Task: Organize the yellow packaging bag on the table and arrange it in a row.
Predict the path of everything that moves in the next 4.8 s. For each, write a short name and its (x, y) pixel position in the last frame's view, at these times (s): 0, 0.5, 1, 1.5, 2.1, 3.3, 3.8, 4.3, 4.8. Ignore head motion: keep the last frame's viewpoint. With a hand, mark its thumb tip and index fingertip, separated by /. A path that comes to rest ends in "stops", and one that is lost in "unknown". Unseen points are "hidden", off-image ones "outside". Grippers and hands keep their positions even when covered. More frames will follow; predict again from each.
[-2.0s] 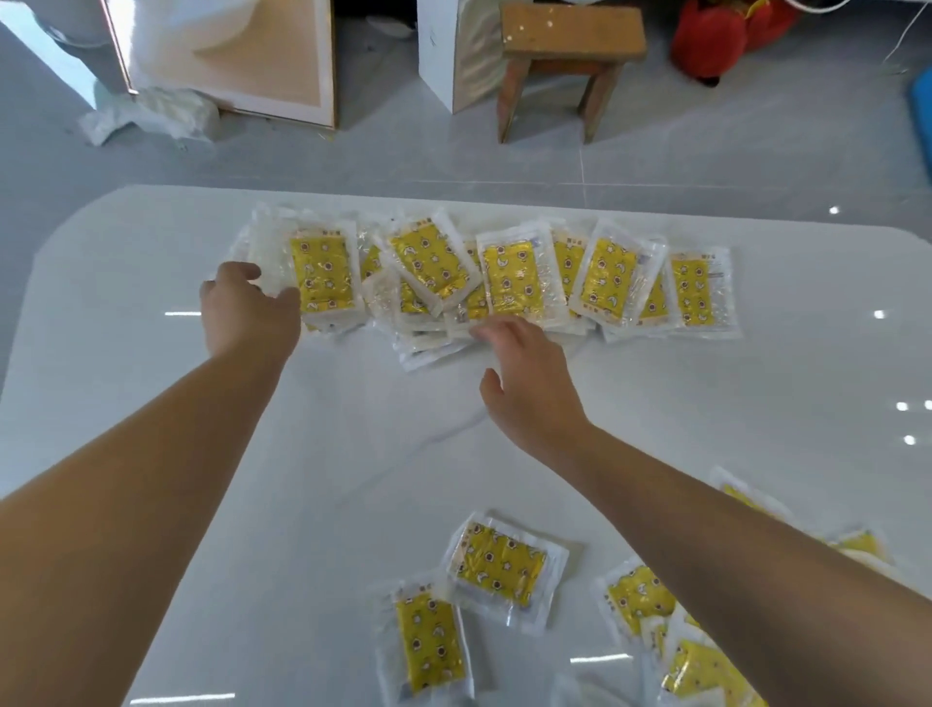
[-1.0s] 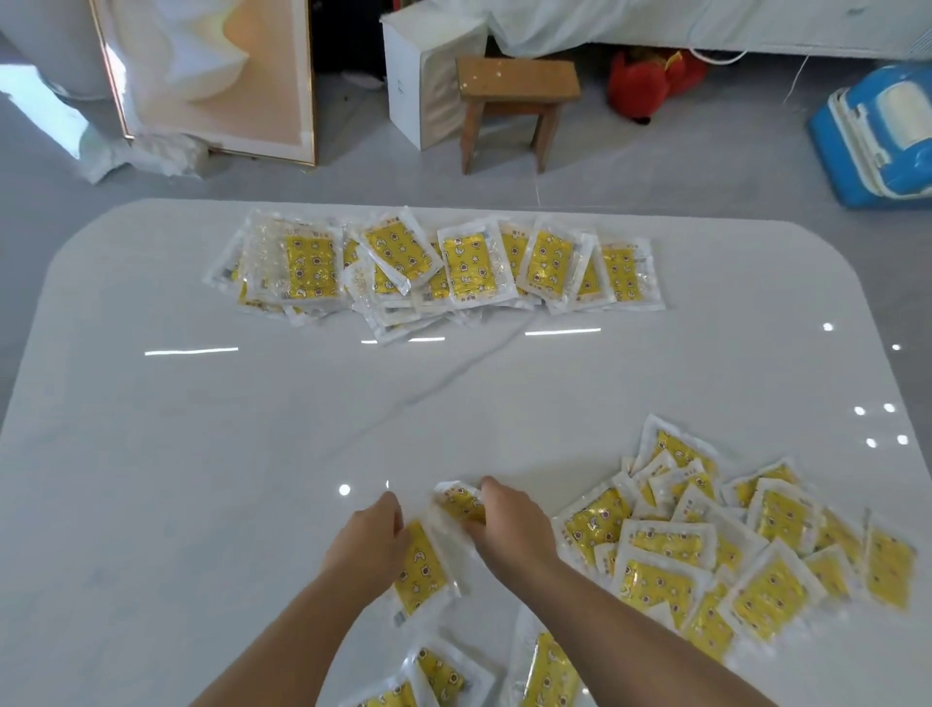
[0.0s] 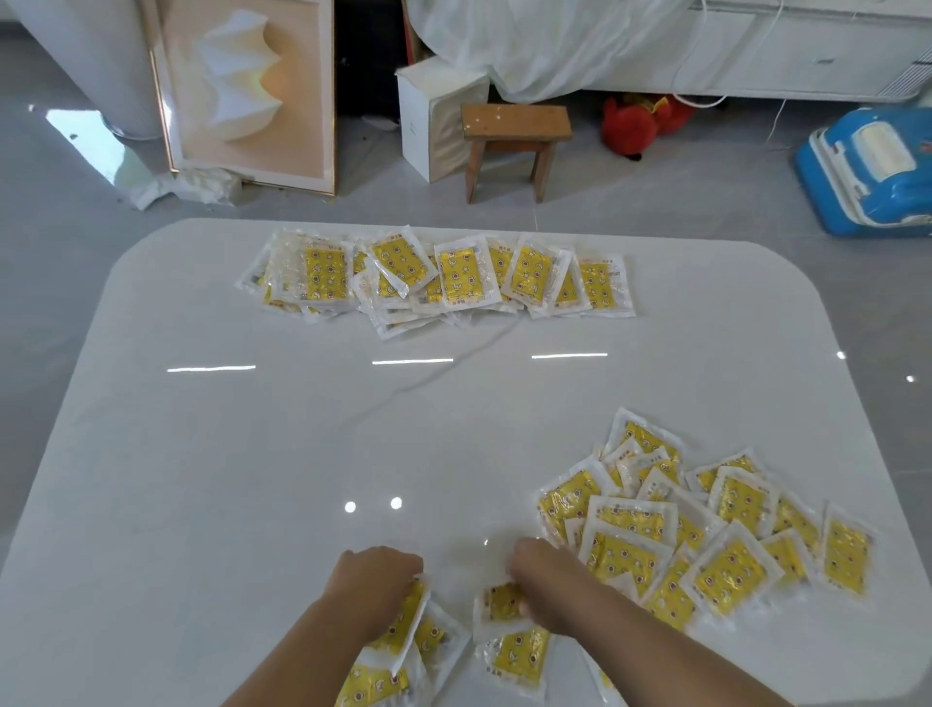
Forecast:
yellow packet: (400, 612) (394, 609) (380, 587) (375, 654) (392, 543) (346, 266) (346, 280) stops
yellow packet: (504, 602) (519, 624) (514, 601) (501, 562) (512, 493) (486, 256) stops
yellow packet: (521, 653) (521, 653) (496, 635) (478, 601) (473, 526) (428, 261) stops
left hand: (396, 568)/(410, 579) (408, 619)/(376, 546) (379, 599)/(366, 592) (363, 658)/(374, 633) (385, 546)/(387, 542) (352, 242)/(318, 230) (399, 365)/(382, 339) (426, 612)/(426, 538) (438, 581)/(434, 577)
right hand: (533, 584)/(522, 582) (554, 594)/(515, 578) (543, 594)/(523, 581) (513, 567)/(494, 525) (504, 496)/(504, 472) (490, 247)/(511, 235) (521, 396)/(525, 372) (555, 506)/(542, 464) (566, 516)/(561, 458)

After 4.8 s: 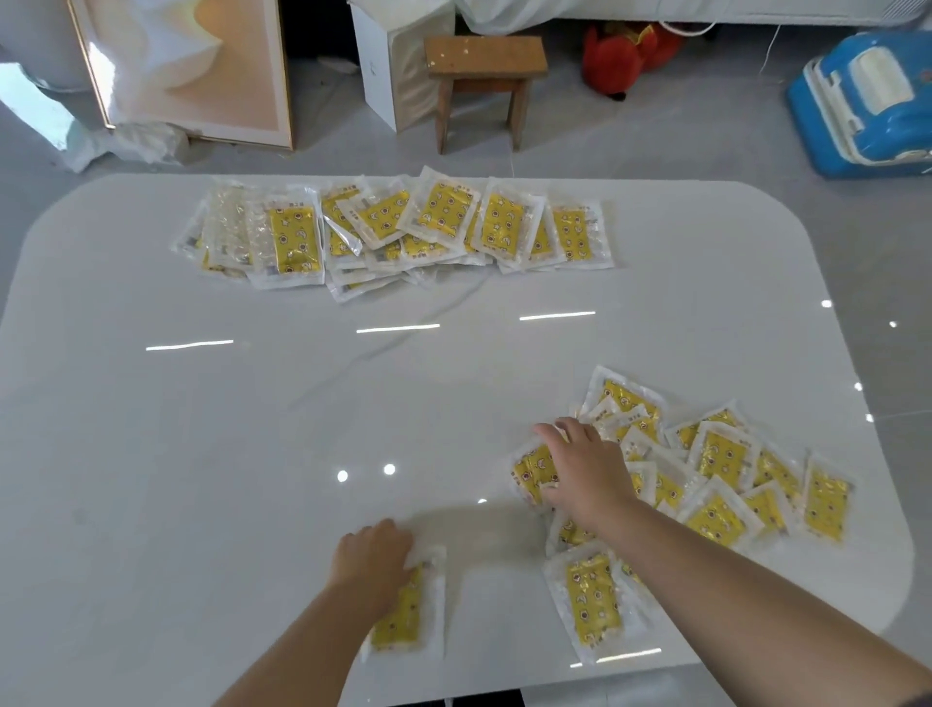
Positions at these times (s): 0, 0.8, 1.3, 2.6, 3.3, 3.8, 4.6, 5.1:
yellow packet: (399, 609) (529, 482) (551, 457) (260, 204) (273, 215) stops
bunch of yellow packets: (542, 472) (610, 499) (617, 441) (416, 203) (427, 209) stops
bunch of yellow packets: hidden hidden hidden hidden hidden (634, 413) (636, 410) (560, 334)
bunch of yellow packets: hidden hidden hidden hidden hidden (686, 436) (703, 435) (646, 354)
left hand: (409, 554)/(405, 549) (526, 452)/(518, 446) (529, 433)/(536, 439) (231, 170)/(232, 171) (463, 312)/(464, 296) (623, 424)/(579, 398) (593, 405)/(593, 409) (524, 325)/(528, 335)
right hand: (541, 481)/(536, 422) (603, 466)/(609, 457) (632, 418)/(627, 412) (432, 174)/(434, 189) (582, 334)/(583, 320) (682, 461)/(663, 405) (680, 407)/(692, 407) (649, 316)/(646, 338)

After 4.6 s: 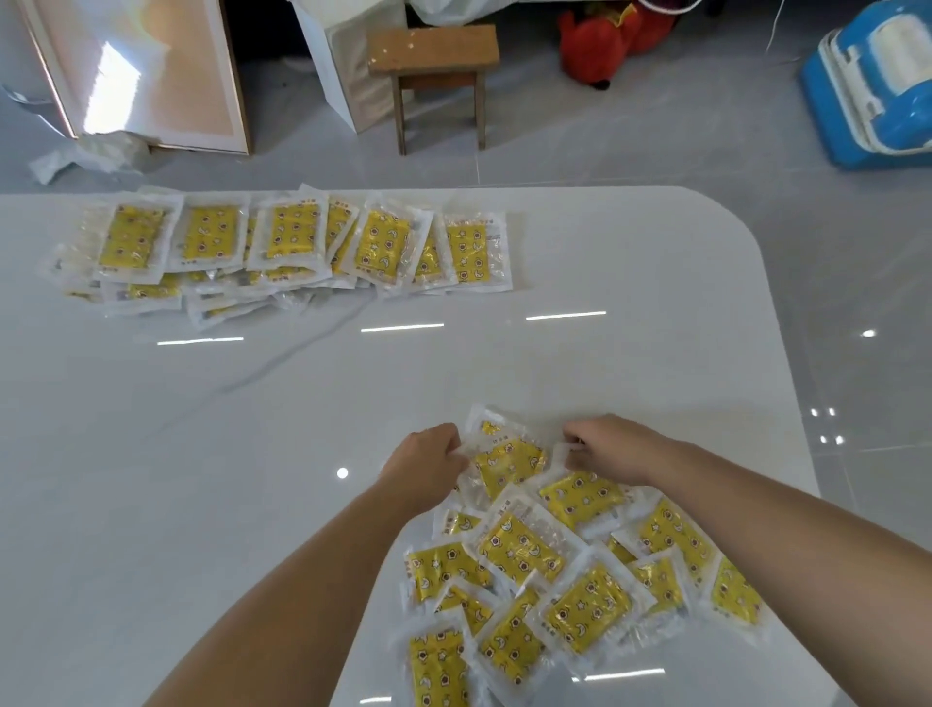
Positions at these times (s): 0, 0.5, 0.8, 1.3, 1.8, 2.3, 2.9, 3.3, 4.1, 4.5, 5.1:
bunch of yellow packets: (502, 461) (410, 375) (337, 342) (210, 228) (206, 242) (189, 223) (236, 248) (240, 252) (241, 240) stops
bunch of yellow packets: (582, 493) (507, 399) (424, 347) (277, 226) (272, 209) (272, 209) (274, 213) (280, 217) (320, 232) (387, 239) (387, 239)
left hand: (459, 452)/(448, 460) (369, 364)/(376, 374) (306, 318)/(301, 344) (193, 184)/(176, 207) (175, 204)/(146, 190) (273, 245)/(293, 216) (232, 202)/(240, 196) (258, 198)/(248, 191) (206, 208)/(223, 211) (268, 295)/(289, 280) (482, 479)/(493, 408)
right hand: (564, 456)/(576, 457) (512, 356)/(517, 379) (442, 312)/(438, 327) (316, 203)/(314, 212) (354, 204)/(352, 230) (373, 219)/(385, 200) (288, 235)/(284, 217) (288, 238)/(290, 223) (308, 212)/(335, 196) (390, 321)/(406, 291) (604, 512)/(584, 457)

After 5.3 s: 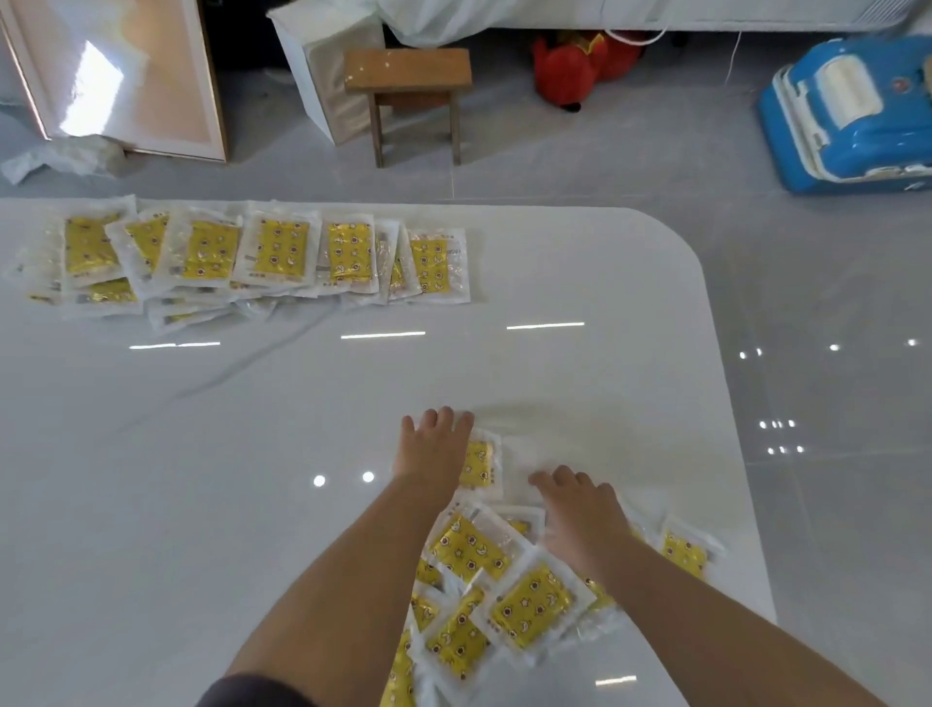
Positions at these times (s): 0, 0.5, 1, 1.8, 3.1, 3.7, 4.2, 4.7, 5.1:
bunch of yellow packets: (470, 548) (470, 548) (487, 550) (364, 349) (170, 231) (171, 239) stops
bunch of yellow packets: hidden (644, 561) (615, 545) (433, 354) (318, 247) stops
bunch of yellow packets: hidden hidden hidden (425, 554) (425, 554) (425, 554) (425, 554) (436, 532) (412, 517)
bunch of yellow packets: (532, 605) (532, 605) (532, 605) (532, 605) (532, 605) (532, 605) (532, 605) (533, 590) (581, 586)
yellow packet: (475, 464) (487, 502) (440, 487) stops
left hand: (446, 470)/(457, 408) (481, 508)/(474, 490) (462, 537)/(476, 517) (376, 359)/(389, 348) (184, 245)/(122, 225) (412, 535)/(390, 483) (411, 573)/(447, 495) (430, 527)/(434, 494) (428, 506)/(410, 504)
right hand: (558, 512)/(532, 469) (616, 558)/(565, 497) (631, 572)/(585, 516) (439, 336)/(427, 344) (342, 265)/(364, 249) (525, 533)/(520, 488) (578, 632)/(526, 582) (566, 558)/(539, 546) (625, 567)/(604, 548)

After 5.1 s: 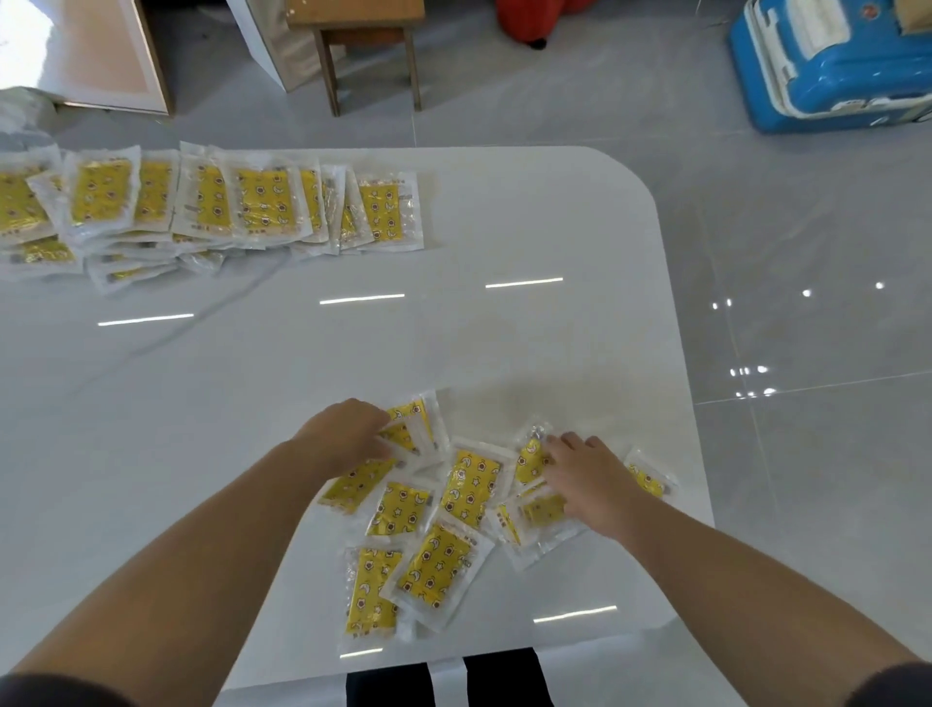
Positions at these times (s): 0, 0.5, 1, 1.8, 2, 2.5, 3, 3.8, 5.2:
bunch of yellow packets: (376, 459) (373, 426) (262, 328) (3, 208) outside outside stops
bunch of yellow packets: (536, 510) (534, 519) (353, 329) (73, 182) (91, 191) (181, 172) (242, 193) stops
yellow packet: (415, 418) (415, 418) (415, 418) (415, 418) (415, 418) (415, 418) (415, 418) (409, 426) (362, 511)
yellow packet: (645, 481) (645, 481) hidden hidden hidden hidden hidden (639, 486) (574, 466)
left hand: (388, 446)/(370, 446) (370, 389)/(359, 403) (252, 297)/(244, 313) outside outside (75, 230)/(97, 180) (112, 245)/(131, 194) (407, 455)/(395, 402) (368, 521)/(365, 513)
right hand: (576, 491)/(557, 476) (557, 505)/(524, 492) (339, 344)/(359, 344) (47, 176)/(115, 177) (64, 184)/(132, 192) (190, 174)/(189, 189) (283, 237)/(303, 233) (588, 494)/(637, 499) (560, 475)/(571, 436)

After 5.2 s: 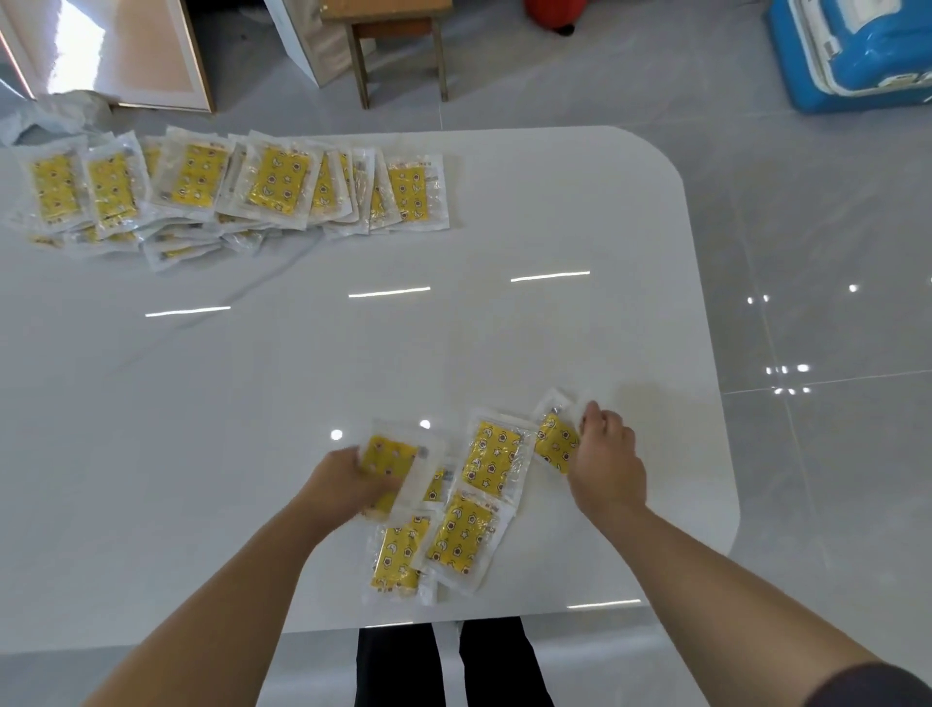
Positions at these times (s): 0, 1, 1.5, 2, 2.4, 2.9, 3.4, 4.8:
yellow packet: (389, 474) (318, 423) (108, 171) (101, 140) (89, 173) stops
yellow packet: (399, 554) (342, 467) (154, 209) (142, 183) stops
yellow packet: (594, 437) (602, 411) (301, 207) (260, 157) (267, 186) stops
yellow packet: (559, 440) (563, 424) (257, 209) (210, 168) stops
yellow packet: (435, 484) (435, 484) (435, 484) (435, 484) (435, 484) (435, 484) (421, 489) (234, 328)
yellow packet: (491, 456) (491, 456) (491, 456) (491, 456) (491, 456) (491, 456) (481, 449) (283, 323)
yellow packet: (460, 532) (460, 532) (460, 532) (460, 532) (460, 532) (460, 532) (460, 532) (319, 326)
left hand: (394, 481)/(391, 474) (325, 434)/(325, 420) (124, 167)/(114, 158) (95, 138)/(84, 130) (83, 175)/(52, 138) (208, 252)/(207, 220) (426, 496)/(374, 454) (254, 312)/(252, 314)
right hand: (580, 447)/(592, 410) (572, 424)/(583, 411) (276, 209)/(278, 191) (235, 154)/(250, 152) (270, 154)/(313, 132) (363, 281)/(394, 261) (484, 467)/(533, 451) (332, 318)/(323, 316)

